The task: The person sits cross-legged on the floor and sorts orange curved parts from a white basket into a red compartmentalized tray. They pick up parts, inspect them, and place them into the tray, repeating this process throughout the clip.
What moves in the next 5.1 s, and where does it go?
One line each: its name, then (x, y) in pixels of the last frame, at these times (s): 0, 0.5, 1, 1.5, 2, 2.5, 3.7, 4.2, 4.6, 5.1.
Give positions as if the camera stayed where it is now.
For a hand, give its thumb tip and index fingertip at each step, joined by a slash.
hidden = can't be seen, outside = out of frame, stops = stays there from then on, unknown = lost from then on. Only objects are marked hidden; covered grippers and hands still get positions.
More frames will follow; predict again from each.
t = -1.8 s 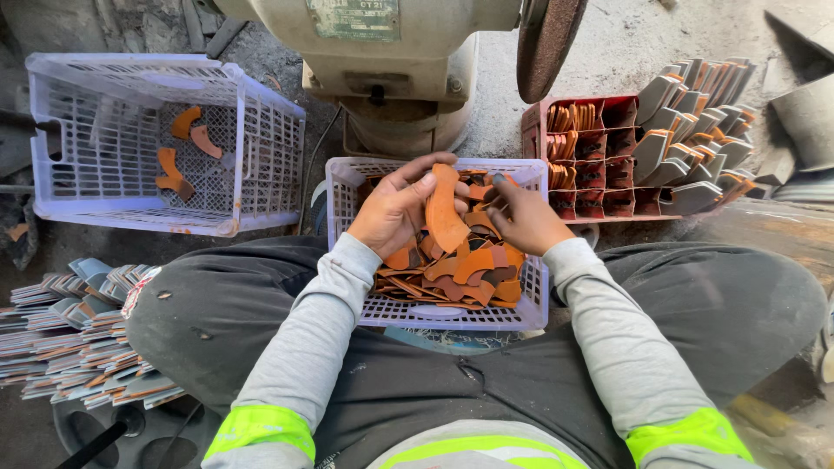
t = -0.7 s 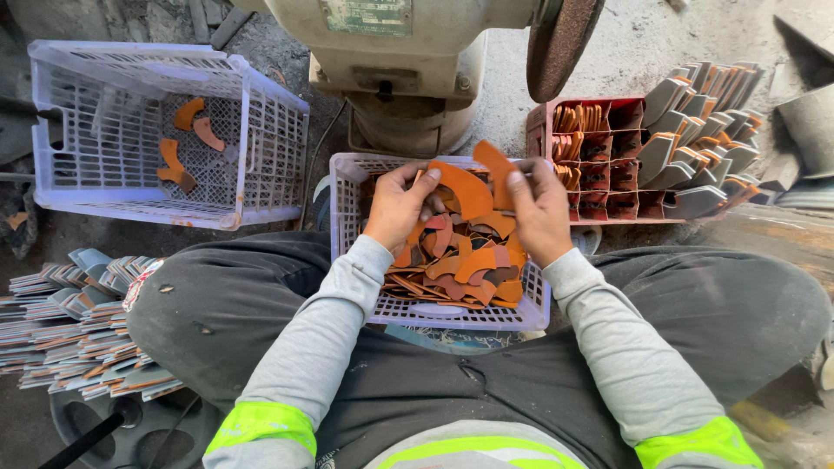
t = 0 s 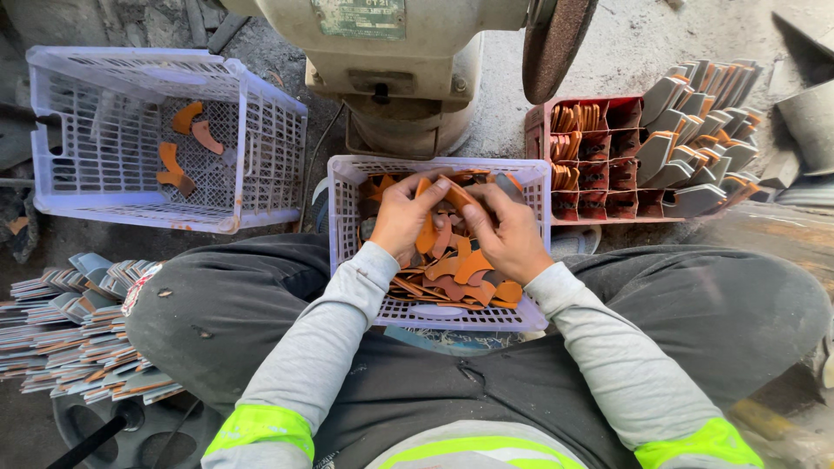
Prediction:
orange curved part: (425, 219) (412, 214) (405, 181) (409, 180) (406, 185) hidden hidden hidden hidden hidden
orange curved part: (459, 195) (443, 199) (433, 193) (440, 205) (433, 207) (419, 184) hidden (433, 204) (432, 214) (430, 227)
reddish-brown curved part: hidden hidden hidden hidden hidden hidden (467, 235) (548, 179) (479, 180) (465, 180)
dark brown curved part: hidden hidden hidden hidden hidden hidden hidden (478, 195) (472, 182) (461, 186)
left hand: (443, 181)/(449, 174) (421, 177)/(437, 160) (428, 169)/(427, 150) (433, 171)/(438, 164) (433, 175)/(432, 169) (443, 180)/(444, 187) (442, 227)/(441, 214) (458, 202)/(458, 202) (478, 222)/(469, 206) (450, 190)/(446, 183)
right hand: (469, 211)/(467, 192) (448, 236)/(457, 201) (470, 212)/(469, 202) (490, 266)/(476, 235) (502, 218)/(504, 202) (461, 296)/(439, 283) (468, 261)/(471, 244) (531, 195)/(536, 181) (488, 195)/(476, 175) (483, 198)/(465, 186)

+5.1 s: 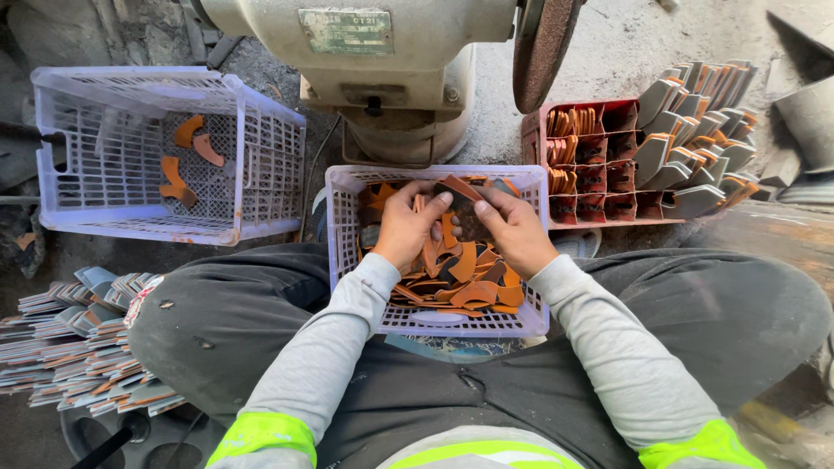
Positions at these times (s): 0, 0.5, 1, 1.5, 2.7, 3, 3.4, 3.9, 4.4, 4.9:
orange curved part: (427, 234) (428, 240) (426, 233) (432, 246) (436, 223) (434, 216) (441, 216) (442, 218) (440, 221) (431, 213)
reddish-brown curved part: (461, 188) (448, 177) (496, 169) (462, 193) hidden hidden (600, 185) (575, 201) hidden hidden
dark brown curved part: (457, 193) (444, 181) (465, 199) (458, 197) hidden hidden hidden hidden hidden hidden
left hand: (447, 197)/(443, 191) (444, 195)/(449, 169) (435, 186)/(433, 187) (440, 185)/(449, 183) (458, 214)/(457, 204) (460, 209)/(455, 196) (463, 208)/(464, 202) (465, 212)/(463, 208) (462, 217)/(459, 212) (454, 207)/(448, 204)
right hand: (479, 205)/(462, 193) (464, 226)/(466, 181) (515, 176)/(517, 172) (472, 207)/(468, 185) (457, 231)/(469, 219) (543, 167)/(547, 161) (590, 172)/(601, 179) (563, 190)/(576, 191) (542, 195)/(555, 192) (545, 186)/(553, 184)

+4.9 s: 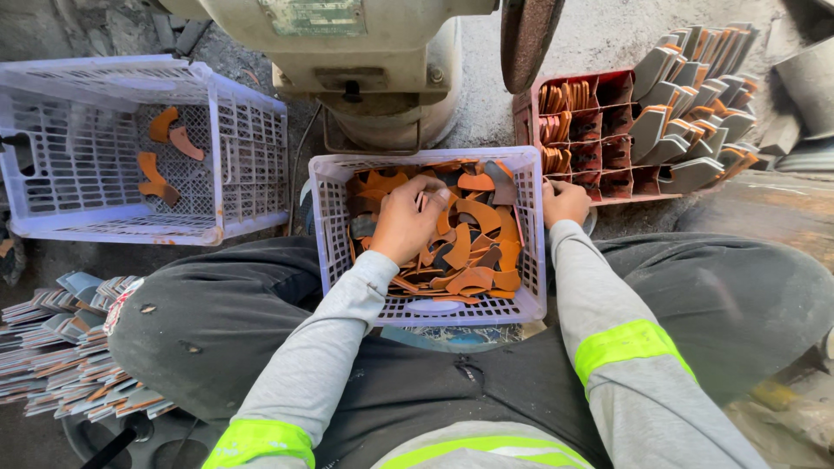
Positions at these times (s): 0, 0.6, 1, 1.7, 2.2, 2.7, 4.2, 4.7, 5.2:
orange curved part: (421, 201) (397, 193) (310, 204) (335, 179) (343, 179) hidden hidden hidden hidden
orange and brown curved part: hidden hidden hidden hidden hidden (511, 221) (510, 172) (519, 158) (516, 163)
left hand: (444, 194)/(439, 190) (408, 157)/(414, 158) (302, 132)/(312, 125) (358, 160)/(355, 148) (365, 168)/(360, 157) (397, 223)/(400, 220) (416, 224)/(415, 214) (426, 253)/(438, 242) (500, 248)/(496, 190)
right hand: (538, 166)/(547, 164) (548, 155)/(558, 162) (473, 150)/(483, 160) (415, 240)/(416, 224) (441, 218)/(444, 204) (516, 206)/(503, 186) (527, 185)/(523, 165) (537, 175)/(536, 163) (534, 177)/(534, 160)

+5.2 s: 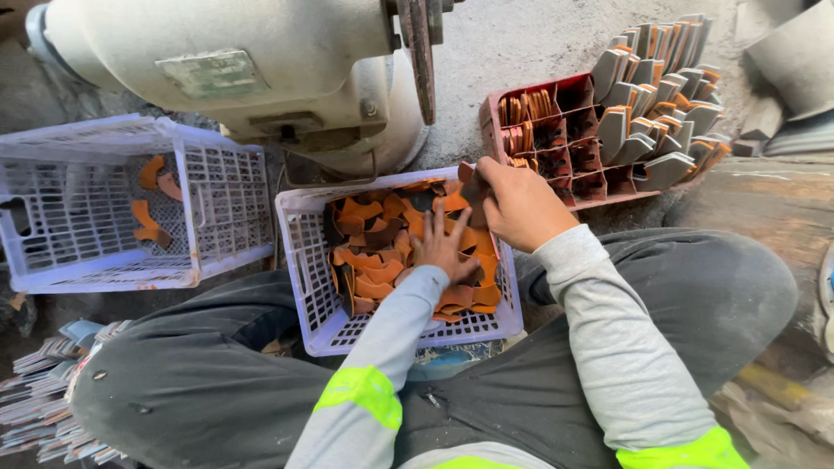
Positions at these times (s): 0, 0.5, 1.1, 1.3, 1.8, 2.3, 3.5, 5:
left hand: (478, 263)/(469, 206) (382, 336)/(396, 328) (468, 300)/(457, 261) (480, 304)/(458, 269) (496, 319)/(472, 271) (477, 305)/(481, 261) (362, 229)/(372, 213) (458, 220)/(444, 204)
right hand: (490, 193)/(488, 177) (491, 193)/(490, 180) (485, 195)/(482, 181) (481, 195)/(477, 181) (475, 198)/(469, 183) (478, 193)/(471, 180) (481, 195)/(475, 181) (462, 186)/(473, 181)

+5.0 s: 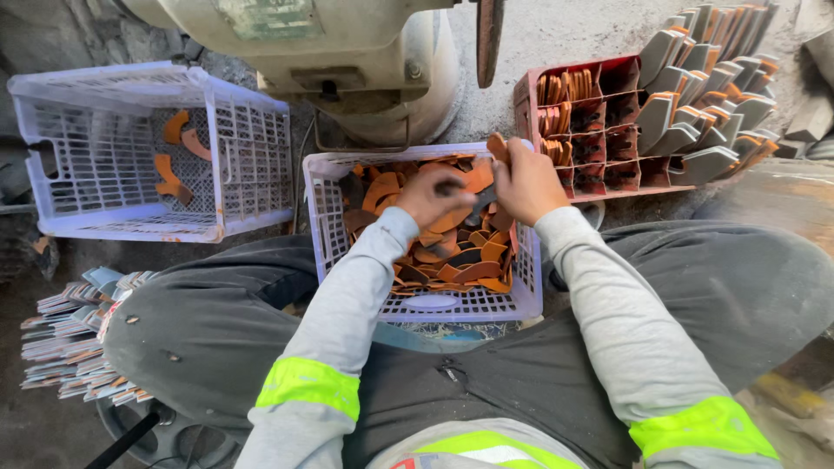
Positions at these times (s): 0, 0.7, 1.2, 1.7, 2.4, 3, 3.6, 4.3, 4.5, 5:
orange and brown curved part: (498, 149) (447, 171) (431, 198) (421, 192) (382, 162) (387, 174) (377, 188) hidden hidden hidden
dark orange curved part: hidden hidden hidden hidden hidden hidden (526, 219) (487, 184) stops
left hand: (487, 197)/(472, 180) (427, 210)/(430, 216) (413, 188)/(422, 173) (389, 161)/(405, 146) (356, 137)/(364, 115) (368, 144)/(380, 122) (376, 159)/(386, 148) (491, 254)/(495, 222) (483, 255)/(489, 238) (419, 224)/(406, 190)
right hand: (493, 163)/(504, 159) (457, 182)/(453, 170) (431, 216)/(431, 185) (428, 234)/(434, 191) (472, 194)/(475, 176) (454, 218)/(456, 199) (507, 198)/(513, 176) (497, 191)/(500, 173) stops

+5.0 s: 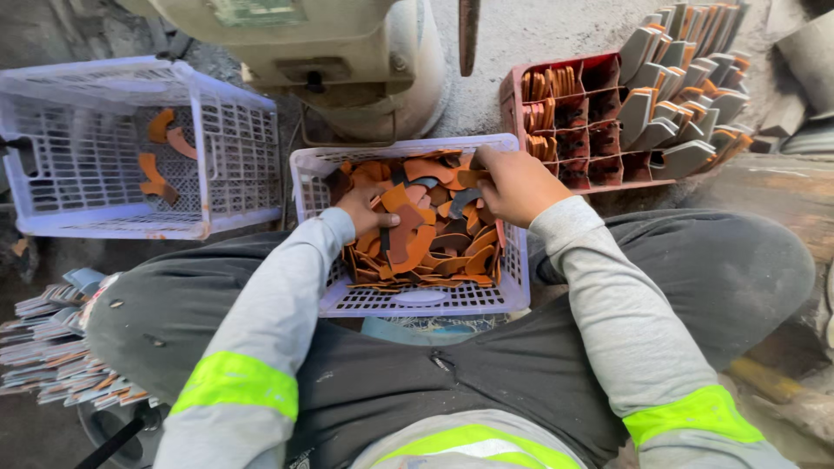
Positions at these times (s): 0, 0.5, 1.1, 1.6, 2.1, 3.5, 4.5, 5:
wide orange curved part: hidden (429, 206) (461, 158) (452, 164) (452, 169) (450, 191) stops
bunch of orange curved parts: hidden hidden hidden hidden hidden (404, 236) (405, 188) (398, 207)
left hand: (407, 220)/(394, 187) (385, 193)/(384, 188) (386, 211)/(375, 187) (416, 243)/(439, 224) (418, 223)/(424, 219) (406, 227)/(424, 224) (418, 197)/(415, 168) (436, 217)/(431, 207)
right hand: (482, 183)/(485, 167) (437, 208)/(445, 187) (474, 165)/(477, 152) (468, 171)/(471, 156) (470, 178)/(472, 163) (431, 211)/(423, 201) (459, 183)/(454, 176) (458, 187)/(454, 161)

